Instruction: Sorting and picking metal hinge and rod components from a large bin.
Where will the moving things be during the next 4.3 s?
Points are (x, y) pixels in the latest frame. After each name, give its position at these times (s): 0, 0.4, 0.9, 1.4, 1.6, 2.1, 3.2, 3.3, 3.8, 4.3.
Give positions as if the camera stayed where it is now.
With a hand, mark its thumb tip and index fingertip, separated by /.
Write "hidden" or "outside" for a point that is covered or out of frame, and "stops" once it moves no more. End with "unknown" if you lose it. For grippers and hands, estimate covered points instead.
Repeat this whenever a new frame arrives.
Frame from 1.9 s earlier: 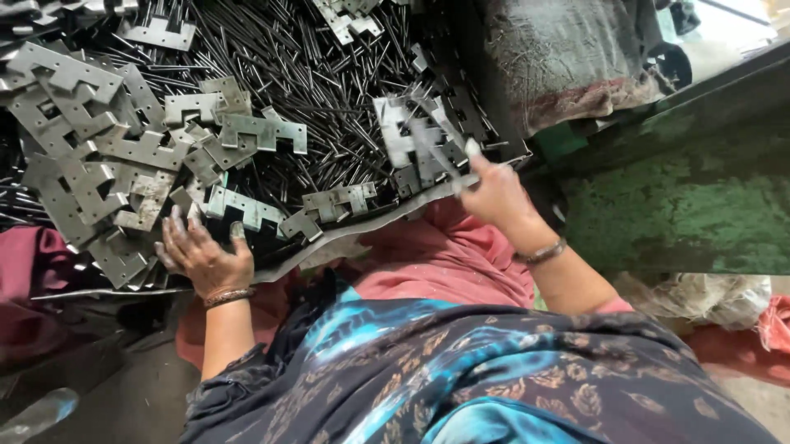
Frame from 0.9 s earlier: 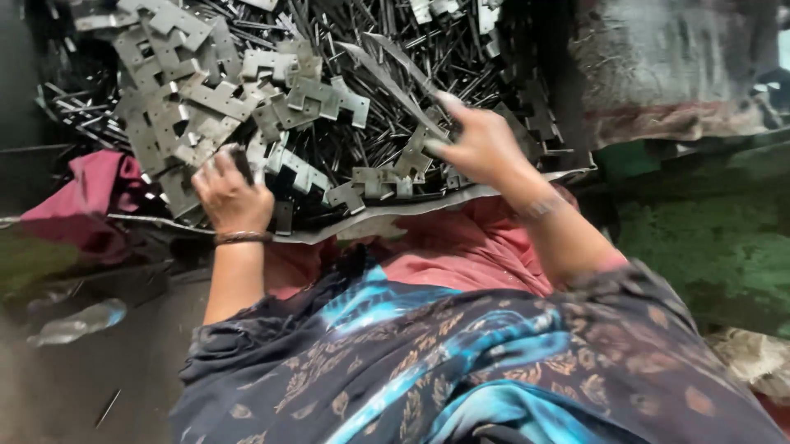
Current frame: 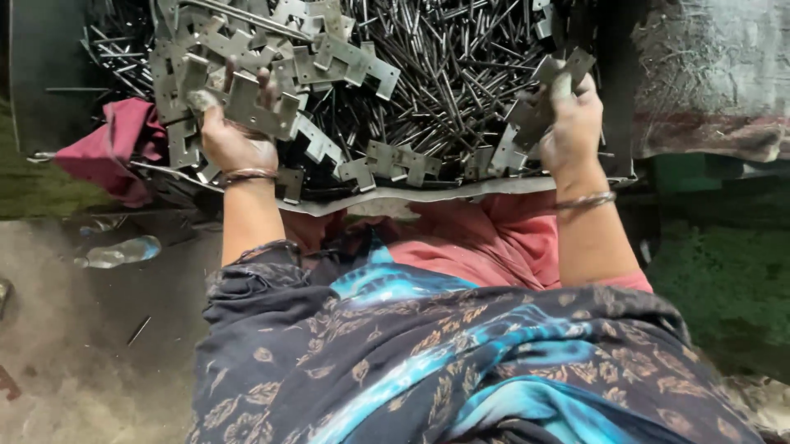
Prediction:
notched steel hinge leaf: (241, 99) (326, 114) (384, 158) (773, 68) (727, 45) (727, 45) (727, 45) (727, 45) hidden hidden
notched steel hinge leaf: (546, 96) (437, 120) (390, 159) (776, 71) (730, 47) (730, 47) (730, 47) (730, 47) hidden hidden
notched steel hinge leaf: (315, 139) (315, 139) (315, 139) (304, 141) (327, 133) (408, 86) (526, 105) (564, 97) (777, 44) (742, 35)
notched steel hinge leaf: hidden (513, 137) (513, 137) (513, 137) (589, 65) (531, 106) (535, 105) (577, 98) (787, 47) (744, 37)
left hand: (203, 88)/(219, 64) (309, 100)/(334, 94) (417, 133)/(429, 131) (293, 135)/(286, 121) (321, 130)/(321, 119) (403, 94)/(407, 69) (364, 70)/(314, 21) (343, 84)/(310, 35) (335, 102)/(322, 90) (328, 81)/(337, 78)
right hand: (511, 108)/(513, 88) (440, 125)/(438, 101) (429, 179)/(426, 148) (755, 60)/(761, 29) (587, 86)/(592, 63) (560, 107)/(557, 87) (546, 128)/(542, 92) (577, 128)/(576, 91) (734, 70)/(749, 42) (520, 120)/(527, 82)

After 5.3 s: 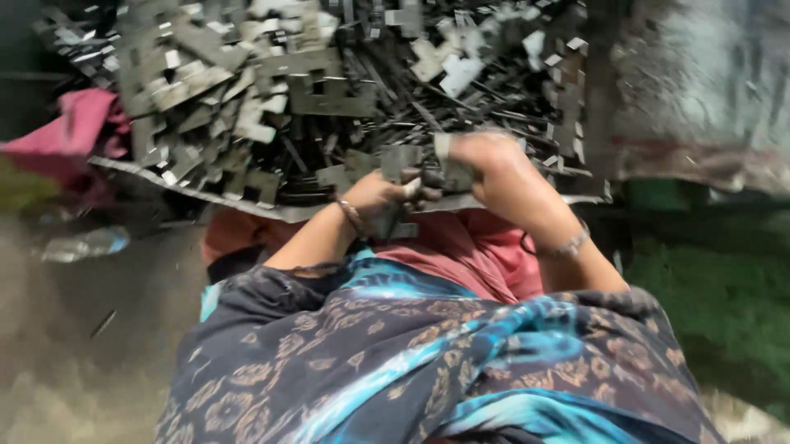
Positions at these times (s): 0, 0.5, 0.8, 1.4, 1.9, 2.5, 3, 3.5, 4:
notched steel hinge leaf: (397, 185) (435, 140) (777, 81) hidden hidden hidden hidden hidden hidden
notched steel hinge leaf: (451, 158) (451, 146) (781, 84) hidden hidden hidden hidden hidden hidden
notched steel hinge leaf: (331, 96) (331, 96) (303, 83) (334, 87) (365, 137) (391, 147) (789, 51) (715, 112) hidden
notched steel hinge leaf: hidden hidden (517, 190) (508, 188) (537, 152) (402, 150) outside (718, 114) hidden
notched steel hinge leaf: (300, 64) (300, 64) (300, 64) (300, 64) (300, 64) (300, 64) (297, 69) (332, 97) (320, 116)
notched steel hinge leaf: hidden (404, 51) (404, 51) (404, 51) (404, 51) (404, 51) (404, 51) (416, 33) (578, 112)
left hand: (411, 176)/(427, 175) (433, 146)/(440, 140) (352, 123)/(375, 92) (328, 89)/(318, 62) (359, 137)/(357, 125) (399, 122)/(417, 128) (318, 86)/(311, 46) (339, 114)/(329, 89) (288, 126)/(307, 104)
right hand: (470, 168)/(448, 123) (460, 181)/(453, 148) (746, 112)/(770, 90) (507, 193)/(508, 168) (538, 160)/(543, 143) (409, 179)/(410, 145) (769, 87)/outside (410, 72)/(385, 62) (510, 105)/(518, 63)

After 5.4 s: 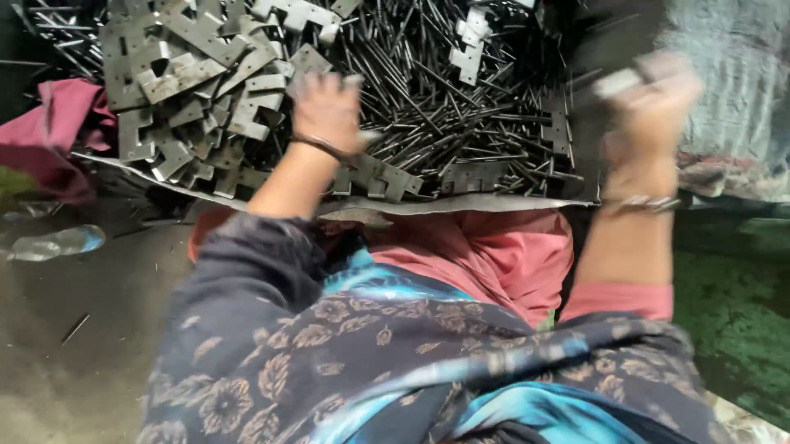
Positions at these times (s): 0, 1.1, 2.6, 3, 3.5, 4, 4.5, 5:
notched steel hinge leaf: (315, 72) (279, 24) hidden (725, 84) (725, 84) (725, 84) hidden hidden
notched steel hinge leaf: hidden hidden (245, 25) (317, 73) (346, 1) (476, 86) (468, 127) (486, 171)
notched steel hinge leaf: (385, 178) (385, 178) (385, 178) (376, 153) (538, 106) (652, 148) (479, 129) (491, 171)
left hand: (383, 134)/(365, 81) (271, 27)/outside (267, 71)/(268, 56) (266, 37)/(251, 21) (360, 23)/(362, 11) (455, 85)/(468, 77) (471, 133)/(491, 138) (294, 85)/(268, 44)
right hand: (622, 85)/(629, 69) (456, 172)/(436, 156) unknown

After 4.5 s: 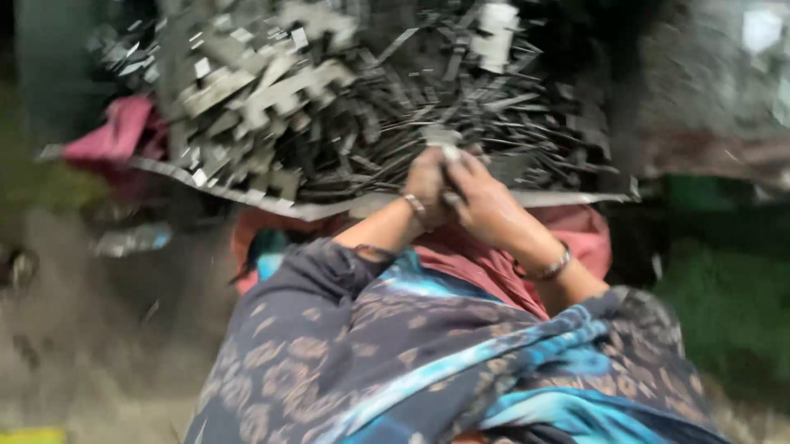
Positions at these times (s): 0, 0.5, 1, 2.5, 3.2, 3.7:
notched steel hinge leaf: (438, 148) (460, 190) (683, 13) outside outside hidden
notched steel hinge leaf: (446, 150) (464, 190) (688, 15) outside outside hidden
left hand: (453, 149)/(475, 151) (282, 124)/(254, 91) (166, 136)/(151, 140) (400, 155)/(414, 132) (375, 152)/(380, 129) (361, 152)/(357, 127)
right hand: (458, 189)/(448, 164) (486, 180)/(474, 157) (671, 52)/(691, 18) (474, 95)/(481, 60) (482, 99)/(484, 67) (487, 99)/(487, 70)

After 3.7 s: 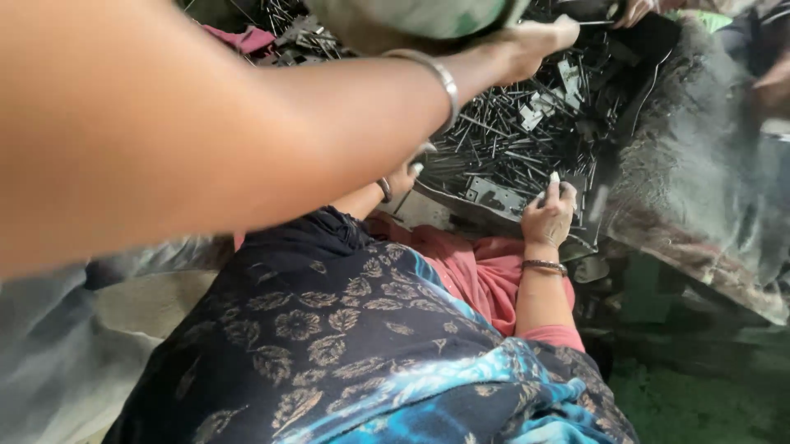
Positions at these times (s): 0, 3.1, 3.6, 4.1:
left hand: (434, 168)/(447, 147) (82, 305)/(70, 300) (147, 290)/(138, 283) (201, 261)/(190, 251)

